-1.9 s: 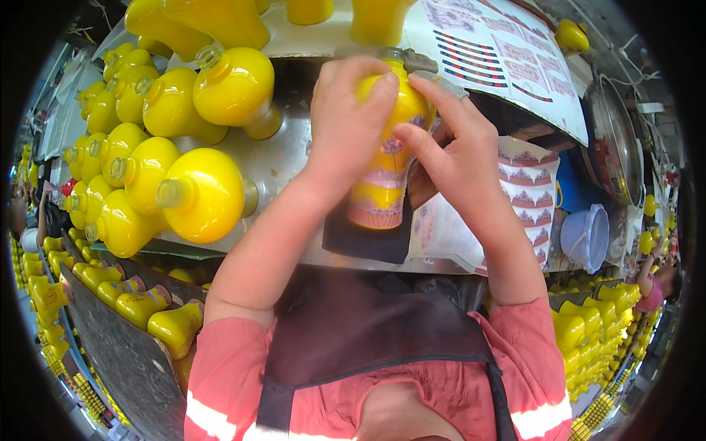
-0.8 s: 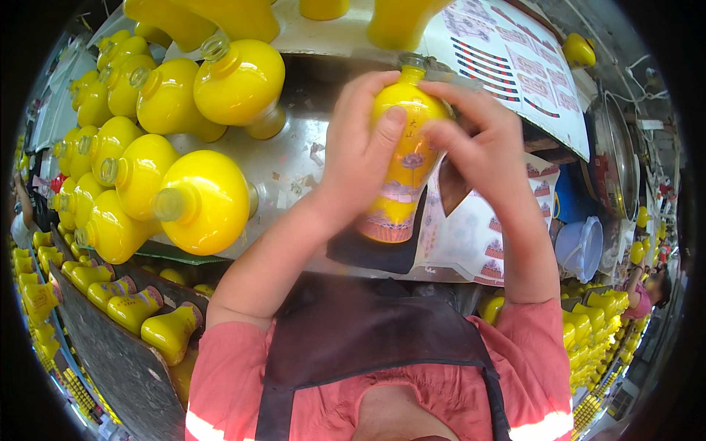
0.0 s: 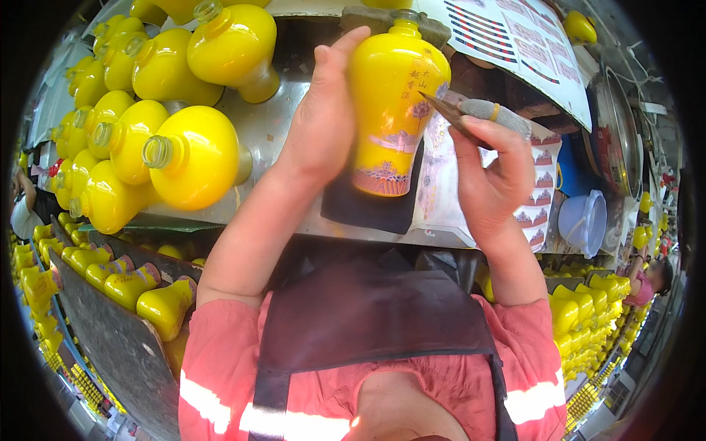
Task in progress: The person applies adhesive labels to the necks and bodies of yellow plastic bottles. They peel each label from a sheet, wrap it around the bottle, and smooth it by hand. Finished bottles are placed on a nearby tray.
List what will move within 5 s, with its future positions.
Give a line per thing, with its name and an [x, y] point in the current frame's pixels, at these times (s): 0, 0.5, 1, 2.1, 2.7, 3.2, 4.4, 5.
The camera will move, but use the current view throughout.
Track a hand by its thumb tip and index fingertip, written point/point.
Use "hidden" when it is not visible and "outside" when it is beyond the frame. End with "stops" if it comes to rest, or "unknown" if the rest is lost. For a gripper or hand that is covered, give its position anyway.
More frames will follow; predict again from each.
yellow bottle with floral decals: [395, 105] [393, 102] [401, 97] [393, 105] [395, 111] [393, 100] [381, 102] [384, 96]
brown flat scraper: [455, 117] [484, 125] [366, 179] [456, 49] [426, 31] [367, 167] [424, 115] [453, 45]
left hand: [316, 48]/[369, 37] [375, 133]/[348, 60] [351, 110]/[356, 62] [388, 77]/[365, 42] [421, 70]/[381, 36] [367, 32]/[383, 37] [370, 81]/[337, 39] [392, 126]/[335, 44]
right hand: [455, 139]/[460, 129] [467, 133]/[482, 118] [391, 193]/[376, 179] [455, 58]/[464, 30] [426, 25]/[424, 10] [387, 187]/[369, 184] [432, 127]/[440, 108] [444, 56]/[454, 32]

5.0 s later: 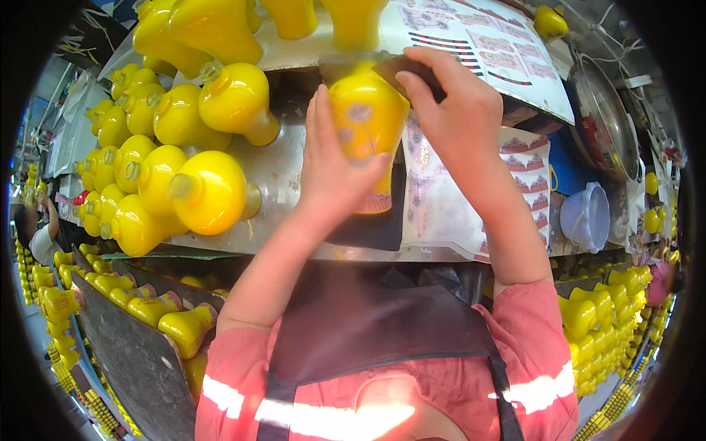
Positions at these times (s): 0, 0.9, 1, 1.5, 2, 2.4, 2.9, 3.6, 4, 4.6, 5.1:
brown flat scraper: [408, 75] [418, 177] [419, 189] [406, 102] [443, 90] [516, 143] [507, 150] [519, 224] [517, 241] [436, 141] [442, 150]
thin dark patterned label strip: [510, 79] [510, 79] [510, 79] [510, 79] [510, 79] [498, 82] [492, 89] [503, 162] [474, 172] [375, 81] [380, 88]
left hand: [376, 155]/[317, 90] [372, 181]/[329, 124] [325, 123]/[318, 96] [376, 132]/[330, 87] [346, 86]/[347, 82] [332, 82]/[335, 72] [475, 120]/[473, 122] [492, 148]/[493, 143] [459, 174]/[448, 167] [355, 78]/[350, 85] [359, 86]/[351, 92]
right hand: [403, 86]/[406, 63] [399, 135]/[386, 134] [400, 134]/[401, 108] [409, 96]/[406, 74] [452, 70]/[447, 65] [524, 104]/[516, 91] [504, 106]/[505, 107] [519, 172]/[525, 176] [499, 180]/[490, 139] [396, 82]/[404, 94] [404, 87]/[414, 99]

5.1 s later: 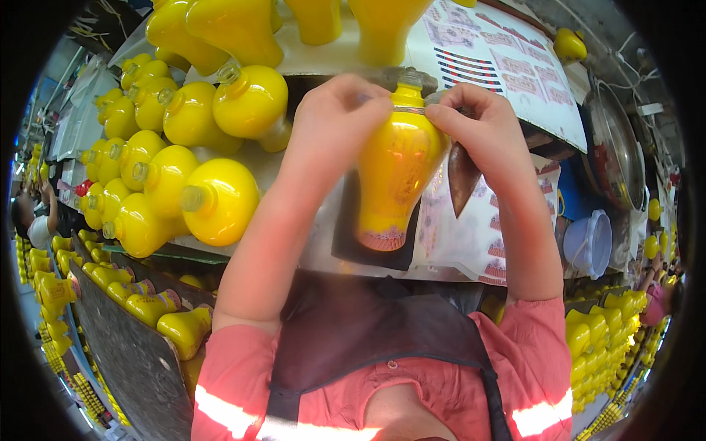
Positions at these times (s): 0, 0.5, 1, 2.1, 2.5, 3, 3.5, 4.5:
yellow bottle with floral decals: [395, 163] [404, 191] [404, 204] [405, 215] [401, 219] stops
brown flat scraper: [462, 176] [469, 225] [473, 232] [484, 245] [480, 246] [484, 259] [481, 260] [467, 248]
thin dark patterned label strip: [408, 109] [420, 146] [415, 161] [415, 181] [414, 186] [416, 199] [412, 189] [421, 170]
left hand: [384, 103]/[375, 108] [393, 134]/[392, 129] [389, 147]/[389, 136] [391, 168]/[389, 158] [394, 172]/[392, 159] [401, 173]/[405, 164] [375, 155]/[381, 139] [426, 155]/[403, 117]
right hand: [431, 109]/[438, 121] [442, 148]/[451, 155] [438, 159]/[445, 162] [437, 167]/[422, 138] [430, 193]/[422, 152] [439, 210]/[434, 164] [439, 210]/[435, 163] [431, 170]/[435, 169]

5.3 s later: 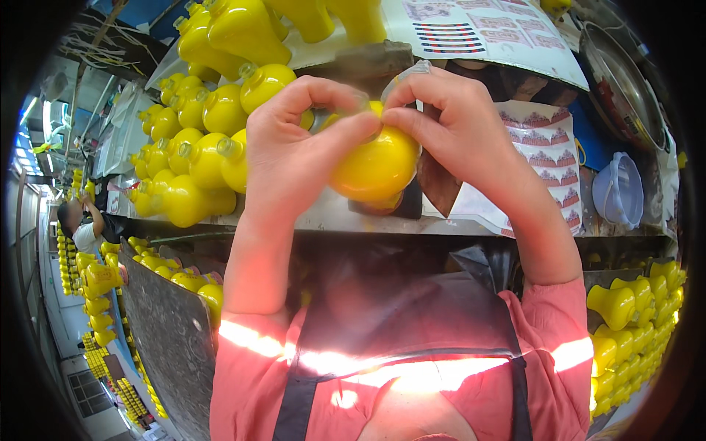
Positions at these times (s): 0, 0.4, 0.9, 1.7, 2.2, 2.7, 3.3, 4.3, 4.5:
yellow bottle with floral decals: [374, 160] [375, 161] [367, 142] [369, 139] [370, 137] [371, 136] [374, 133] stops
brown flat scraper: [439, 181] [434, 184] [434, 160] [441, 146] [441, 143] [440, 143] [435, 149] [423, 142] [421, 142]
thin dark patterned label strip: [379, 123] [381, 122] [363, 112] [362, 113] [363, 113] [365, 110] [369, 98] [363, 91] [363, 91]
left hand: [369, 120]/[356, 105] [363, 123]/[353, 110] [348, 103]/[346, 76] [352, 117]/[348, 77] [354, 117]/[347, 77] [354, 114]/[347, 74] [358, 101]/[345, 72] [352, 97]/[354, 59] [353, 96]/[355, 59]
right hand: [392, 113]/[395, 104] [397, 112]/[397, 104] [379, 102]/[375, 88] [378, 105]/[376, 94] [378, 102]/[374, 94] [378, 98]/[372, 89] [380, 84]/[372, 81] [377, 81]/[380, 71] [374, 79]/[380, 70]

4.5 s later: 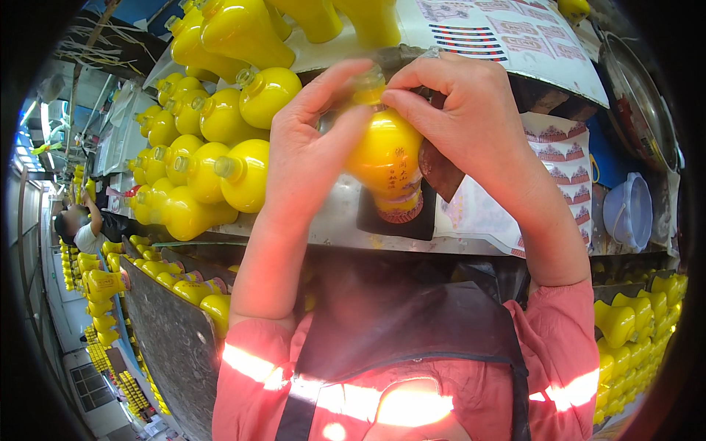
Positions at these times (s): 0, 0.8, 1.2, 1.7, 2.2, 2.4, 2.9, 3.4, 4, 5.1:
yellow bottle with floral decals: [385, 152] [389, 150] [390, 148] [389, 152] [386, 167] [387, 173] [389, 180] [389, 169] stops
brown flat scraper: [440, 170] [453, 167] [456, 161] [453, 169] [451, 215] [435, 242] [455, 236] [460, 222] [456, 199] [453, 229]
thin dark patterned label strip: [377, 108] [385, 106] [380, 105] [377, 112] [387, 125] [392, 130] [397, 134] [387, 138] [380, 134] [382, 134]
left hand: [366, 114]/[368, 69] [368, 113]/[371, 73] [367, 111]/[370, 72] [368, 114]/[371, 77] [377, 108]/[369, 102] [377, 115]/[372, 102] [387, 133]/[374, 114] [373, 129]/[368, 100] [373, 142]/[364, 90] [372, 113]/[363, 93]
right hand: [391, 95]/[398, 84] [397, 88]/[403, 81] [395, 95]/[402, 75] [400, 106]/[403, 82] [423, 135]/[411, 119] [412, 172]/[391, 168] [431, 169]/[411, 157] [433, 139]/[418, 120] [393, 132]/[386, 111] [424, 149]/[412, 128]

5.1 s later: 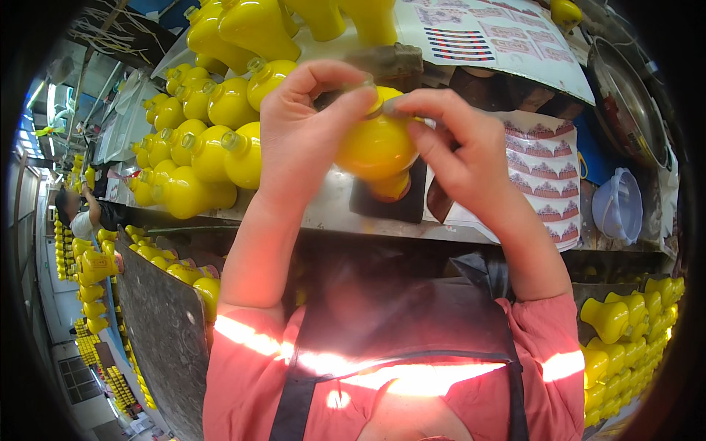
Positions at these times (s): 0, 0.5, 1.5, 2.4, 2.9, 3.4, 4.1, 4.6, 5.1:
brown flat scraper: [439, 198] [442, 176] [448, 192] [448, 171] [430, 203] [427, 205] [439, 171] [442, 168] [440, 180]
left hand: [367, 93]/[360, 78] [371, 111]/[366, 66] [376, 96]/[374, 77] [366, 107]/[367, 69] [380, 92]/[367, 80] [375, 94]/[368, 78] [361, 105]/[359, 69] [351, 85]/[362, 66] [366, 81]/[361, 72]
right hand: [412, 126]/[402, 108] [390, 106]/[389, 91] [425, 117]/[414, 105] [393, 104]/[390, 93] [405, 132]/[388, 116] [409, 129]/[393, 117] [381, 100]/[384, 86] [396, 84]/[393, 75] [417, 94]/[403, 81]

